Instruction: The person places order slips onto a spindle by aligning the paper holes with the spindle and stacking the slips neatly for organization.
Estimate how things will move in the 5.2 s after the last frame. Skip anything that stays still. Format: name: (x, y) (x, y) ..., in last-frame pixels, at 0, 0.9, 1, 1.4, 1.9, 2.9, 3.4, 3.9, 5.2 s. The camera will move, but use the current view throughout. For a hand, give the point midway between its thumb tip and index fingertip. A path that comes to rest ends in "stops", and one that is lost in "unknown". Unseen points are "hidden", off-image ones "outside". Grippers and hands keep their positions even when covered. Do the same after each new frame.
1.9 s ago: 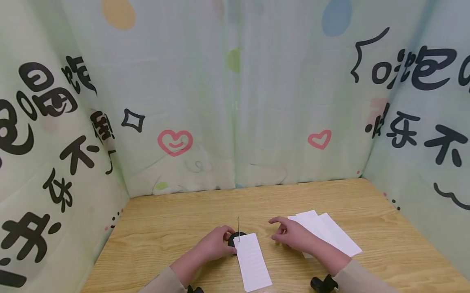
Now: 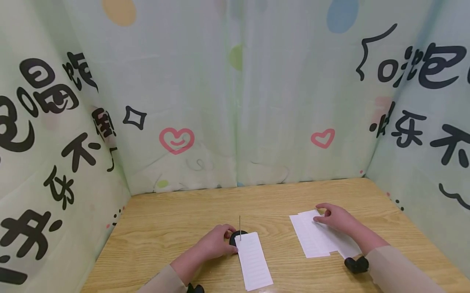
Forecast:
white lined order slip: (318, 232) (319, 233) (320, 233) (319, 232) (322, 232) (318, 227) (306, 230) (295, 234) (266, 241)
right hand: (320, 212) (318, 215) (318, 216) (319, 214) (324, 210) (319, 203) (310, 205) (298, 208) (272, 208)

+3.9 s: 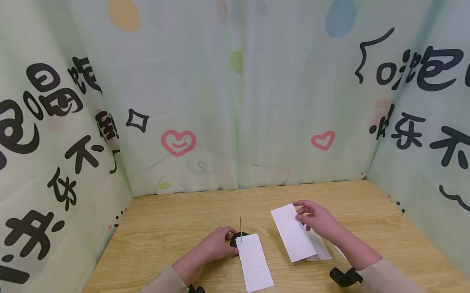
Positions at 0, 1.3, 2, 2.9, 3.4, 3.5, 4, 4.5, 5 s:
white lined order slip: (293, 233) (264, 236) (258, 237) (254, 239) stops
left hand: (245, 240) (245, 240) (236, 217) (248, 214) stops
right hand: (298, 209) (272, 210) (267, 211) (264, 212) stops

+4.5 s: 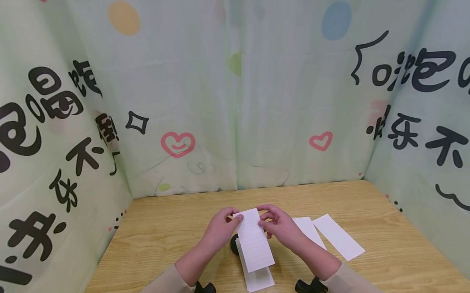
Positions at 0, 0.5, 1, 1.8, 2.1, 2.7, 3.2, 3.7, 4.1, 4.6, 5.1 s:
white lined order slip: (253, 239) (252, 239) (251, 238) (253, 242) (252, 242) (251, 243) (252, 244) (252, 244) (253, 244) (252, 247) (254, 251)
right hand: (263, 213) (262, 214) (261, 213) (261, 217) (260, 218) (260, 219) (260, 220) stops

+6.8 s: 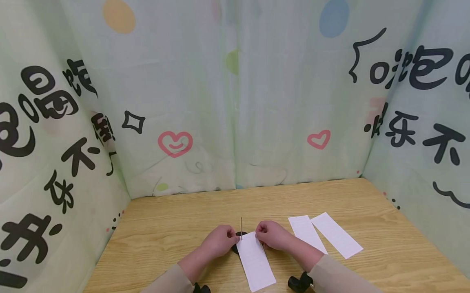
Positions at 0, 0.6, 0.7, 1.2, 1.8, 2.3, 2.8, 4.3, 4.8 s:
right hand: (262, 234) (263, 236) (264, 235) (273, 228) (294, 220) (308, 217) (312, 219) (307, 216) (303, 213)

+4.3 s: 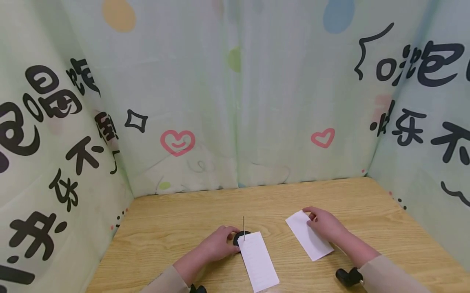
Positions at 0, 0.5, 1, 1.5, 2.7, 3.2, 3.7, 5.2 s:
white lined order slip: (309, 235) (303, 235) (294, 233) (281, 232) (261, 235) (258, 236) (256, 237) (255, 239)
left hand: (246, 238) (246, 238) (246, 238) (246, 238) (243, 223) (249, 216) stops
right hand: (310, 215) (306, 212) (300, 210) (287, 206) (268, 208) (266, 209) stops

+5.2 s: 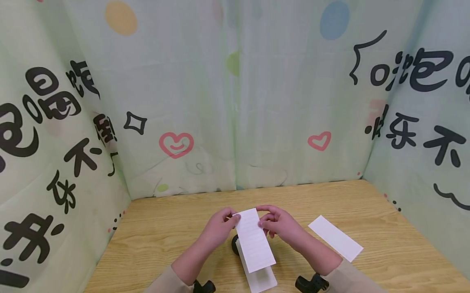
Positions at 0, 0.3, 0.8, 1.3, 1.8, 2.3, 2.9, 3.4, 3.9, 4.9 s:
white lined order slip: (254, 240) (253, 240) (254, 244) (254, 249) (254, 256) (256, 261) stops
left hand: (247, 215) (247, 216) (247, 220) (246, 223) (246, 231) (246, 235) (247, 238) stops
right hand: (262, 214) (262, 214) (261, 218) (261, 223) (261, 230) (262, 237) (263, 239) (265, 237) (281, 229) (320, 217)

